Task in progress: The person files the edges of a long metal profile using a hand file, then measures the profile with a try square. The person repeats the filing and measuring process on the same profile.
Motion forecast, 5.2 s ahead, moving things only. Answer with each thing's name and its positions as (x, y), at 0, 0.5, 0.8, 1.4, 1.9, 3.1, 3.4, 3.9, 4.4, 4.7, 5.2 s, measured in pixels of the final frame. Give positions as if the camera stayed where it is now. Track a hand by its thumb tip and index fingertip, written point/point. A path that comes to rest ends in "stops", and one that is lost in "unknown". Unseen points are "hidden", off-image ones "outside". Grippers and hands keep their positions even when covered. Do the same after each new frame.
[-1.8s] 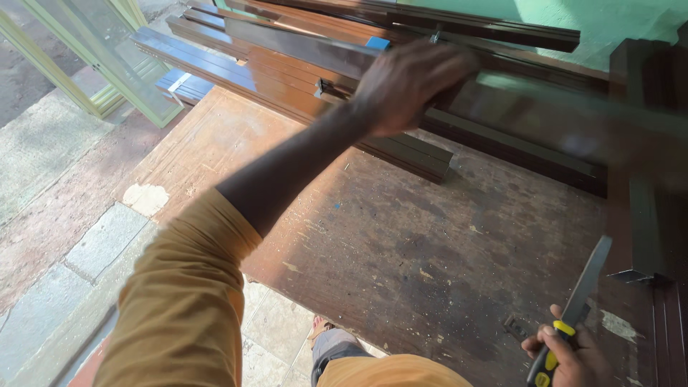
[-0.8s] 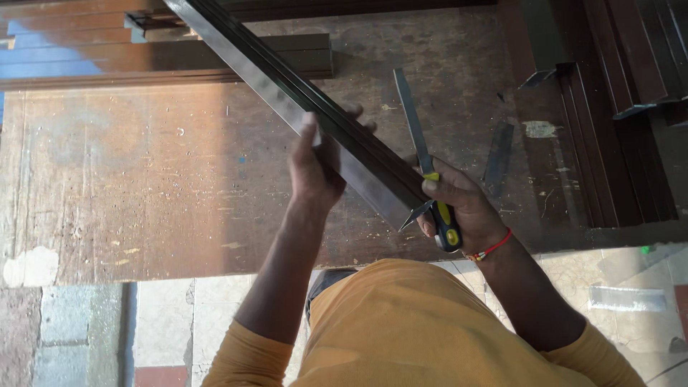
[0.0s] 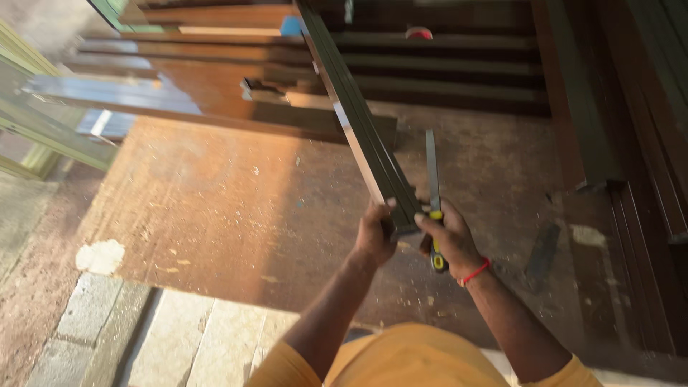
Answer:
long dark brown metal profile: (344, 97) (376, 115) (383, 118) (384, 120) (379, 125) (394, 118) (396, 122) (395, 122) (391, 126) (394, 129) (399, 129)
hand file with yellow and black handle: (434, 202) (486, 287) (481, 300) (477, 315) (471, 318) (476, 301) (477, 310) (462, 293) (488, 310) (486, 298) (466, 313)
left hand: (392, 200)/(402, 181) (398, 164)/(419, 168) (403, 163)/(424, 168) (418, 169)/(432, 170) (415, 177)/(421, 178) (423, 181)/(435, 182) (425, 179)/(433, 182) (424, 181)/(433, 184) (422, 185)/(430, 186) (424, 185)/(436, 187) (426, 183)/(439, 185)
right hand: (420, 218)/(419, 202) (489, 326)/(493, 282) (495, 337)/(493, 294) (494, 339)/(474, 297) (481, 336)/(466, 297) (477, 319)/(462, 282) (489, 343)/(481, 305) (470, 310)/(464, 275) (487, 309)/(476, 274) (488, 305)/(471, 272) (470, 310)/(456, 278)

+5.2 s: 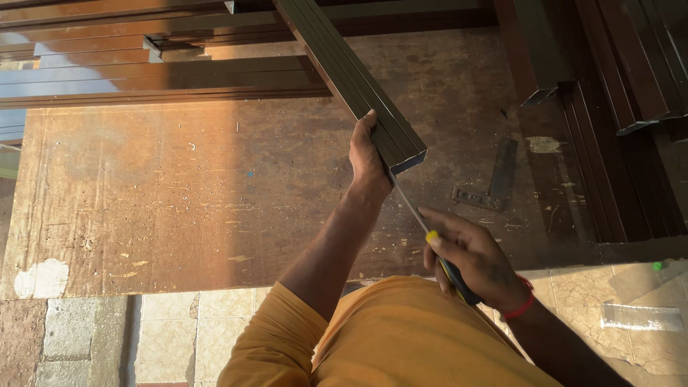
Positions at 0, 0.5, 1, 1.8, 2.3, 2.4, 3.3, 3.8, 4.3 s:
long dark brown metal profile: (331, 56) (335, 55) (332, 56) (334, 52) (334, 50) (334, 49) (332, 54) (333, 52) (326, 35)
hand file with yellow and black handle: (429, 232) (420, 209) (443, 231) (423, 184) (426, 201) (431, 184) (442, 216) (428, 168) (429, 159)
left hand: (372, 111)/(387, 111) (374, 113)/(390, 114) (372, 111)/(387, 113) (377, 109)/(395, 114) (375, 114)/(392, 119) (377, 115)/(394, 121) (362, 115)/(385, 116) (362, 115)/(385, 115) (360, 91)/(383, 94)
right hand: (431, 228)/(416, 202) (426, 218)/(410, 194) (461, 260)/(452, 227) (437, 235)/(436, 192) (436, 229)/(431, 186) (444, 229)/(437, 188) (444, 235)/(441, 192) (438, 217)/(437, 178) (436, 204)/(443, 173)

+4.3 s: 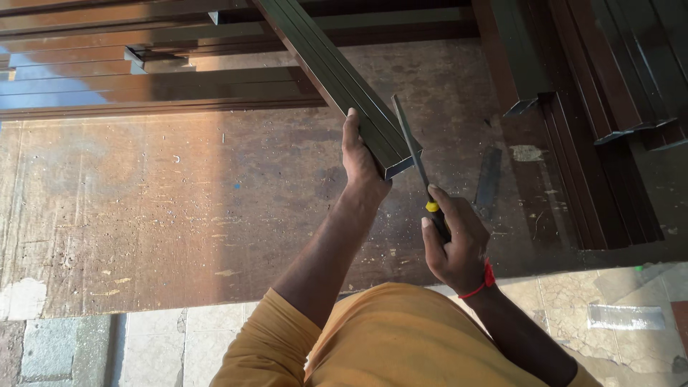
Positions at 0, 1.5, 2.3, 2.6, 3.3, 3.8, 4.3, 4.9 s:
long dark brown metal profile: (320, 62) (310, 38) (307, 53) (310, 51) (308, 72) (319, 82) stops
hand file with yellow and black handle: (423, 177) (425, 164) (425, 161) (421, 158) (435, 136) (441, 208) (427, 168) (436, 166)
left hand: (354, 114)/(375, 116) (356, 97)/(378, 97) (340, 100)/(364, 98) (342, 105)/(363, 104) (342, 141)/(381, 137) (348, 148)/(382, 146) (351, 152)/(381, 148) (347, 153)/(390, 145)
right hand: (431, 220)/(437, 190) (427, 187)/(434, 168) (422, 175)/(425, 159) (424, 180)/(427, 165) (408, 169)/(412, 155) (443, 243)/(447, 203) (431, 208)/(428, 171) (429, 201)/(440, 161)

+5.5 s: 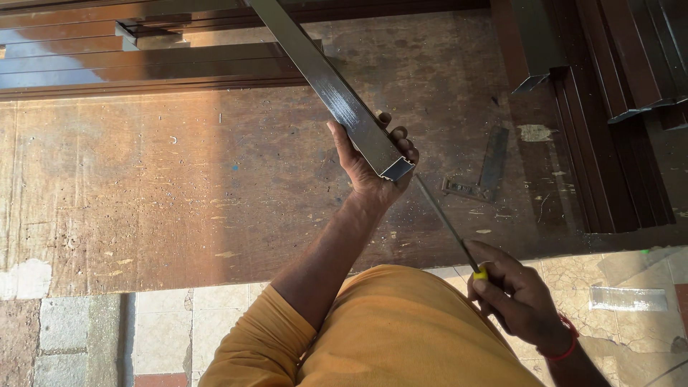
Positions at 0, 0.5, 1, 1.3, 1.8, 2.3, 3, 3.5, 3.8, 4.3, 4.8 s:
long dark brown metal profile: (310, 65) (326, 57) (330, 63) (329, 54) (328, 56) (337, 59) (335, 62) (332, 62) (333, 66) (333, 65) (338, 62)
hand file with yellow and black handle: (462, 245) (423, 200) (443, 217) (442, 212) (424, 193) (465, 219) (461, 224) (463, 202) (527, 254) (429, 209) (435, 205)
left hand: (330, 125)/(387, 121) (352, 120)/(396, 137) (361, 114)/(398, 130) (365, 116)/(402, 129) (376, 115)/(401, 129) (402, 129)/(389, 131) (397, 130)/(388, 129) (403, 133)/(389, 132) (396, 141)/(385, 136) (364, 141)/(394, 134) (367, 136)/(402, 130)
right hand: (476, 279)/(470, 239) (429, 229)/(424, 190) (444, 232)/(435, 195) (442, 229)/(436, 193) (433, 218)/(431, 188) (467, 229)/(464, 200) (464, 222)/(451, 196) (469, 211)/(454, 186) (534, 265)/(511, 228) (440, 234)/(431, 200) (446, 238)/(440, 204)

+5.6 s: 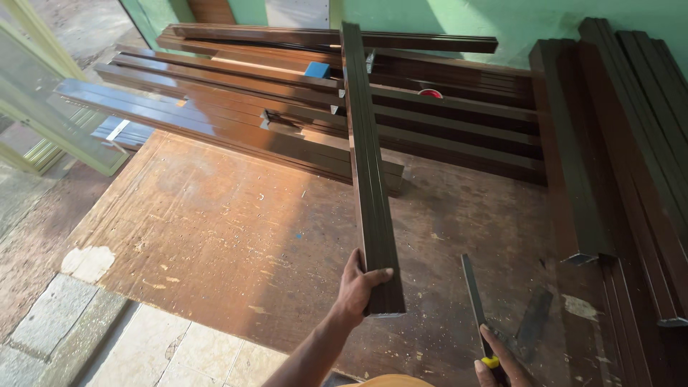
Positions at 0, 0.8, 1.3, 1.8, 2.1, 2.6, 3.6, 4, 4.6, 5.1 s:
long dark brown metal profile: (364, 145) (281, 238) (256, 226) (261, 229) (280, 236) (290, 243) (284, 231) (277, 229) stops
hand file with yellow and black handle: (482, 328) (443, 288) (475, 333) (444, 324) (441, 320) (441, 320) (441, 268) (447, 272) (460, 263) (443, 293)
left hand: (384, 273)/(373, 256) (234, 258)/(244, 231) (223, 228)/(239, 210) (365, 273)/(378, 249) (377, 271)/(380, 265) (357, 310)/(392, 273) (335, 280)/(369, 250) stops
right hand: (477, 355)/(484, 325) (432, 319)/(449, 290) (456, 350)/(485, 335) (432, 342)/(453, 325) (485, 334)/(517, 341) (490, 322)/(531, 340) (410, 297)/(420, 292) (410, 297)/(422, 287) (416, 286)/(432, 276) (441, 306)/(449, 283)

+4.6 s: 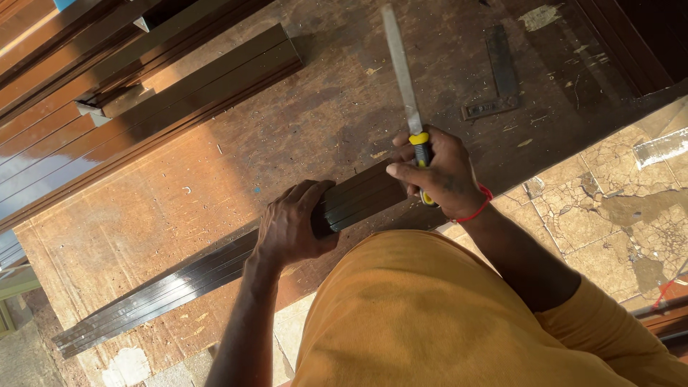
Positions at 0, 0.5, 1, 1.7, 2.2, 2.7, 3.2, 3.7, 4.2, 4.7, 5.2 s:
long dark brown metal profile: (234, 258) (232, 255) (228, 260) (225, 253) (228, 257) (220, 262) (213, 269) (213, 268) (211, 260) (220, 249) (222, 248)
hand file with yellow and black handle: (413, 113) (422, 160) (400, 167) (407, 176) (410, 170) (406, 162) (406, 162) (414, 174) (406, 165) (422, 182) (411, 175)
left hand: (331, 232)/(329, 183) (331, 233)/(329, 181) (333, 234)/(330, 183) (332, 212)/(333, 157) (351, 206)/(350, 141) (378, 185)/(366, 125) (380, 181)/(364, 122) (380, 182)/(366, 126) (375, 179)/(365, 124) (369, 168)/(356, 113) (368, 166)/(356, 112)
right hand: (395, 172)/(400, 148) (430, 172)/(419, 145) (418, 165)/(420, 148) (412, 202)/(412, 156) (410, 198)/(406, 154) (408, 187)/(401, 145) (407, 183)/(399, 141) (415, 192)/(409, 148) (415, 197)/(409, 153) stops

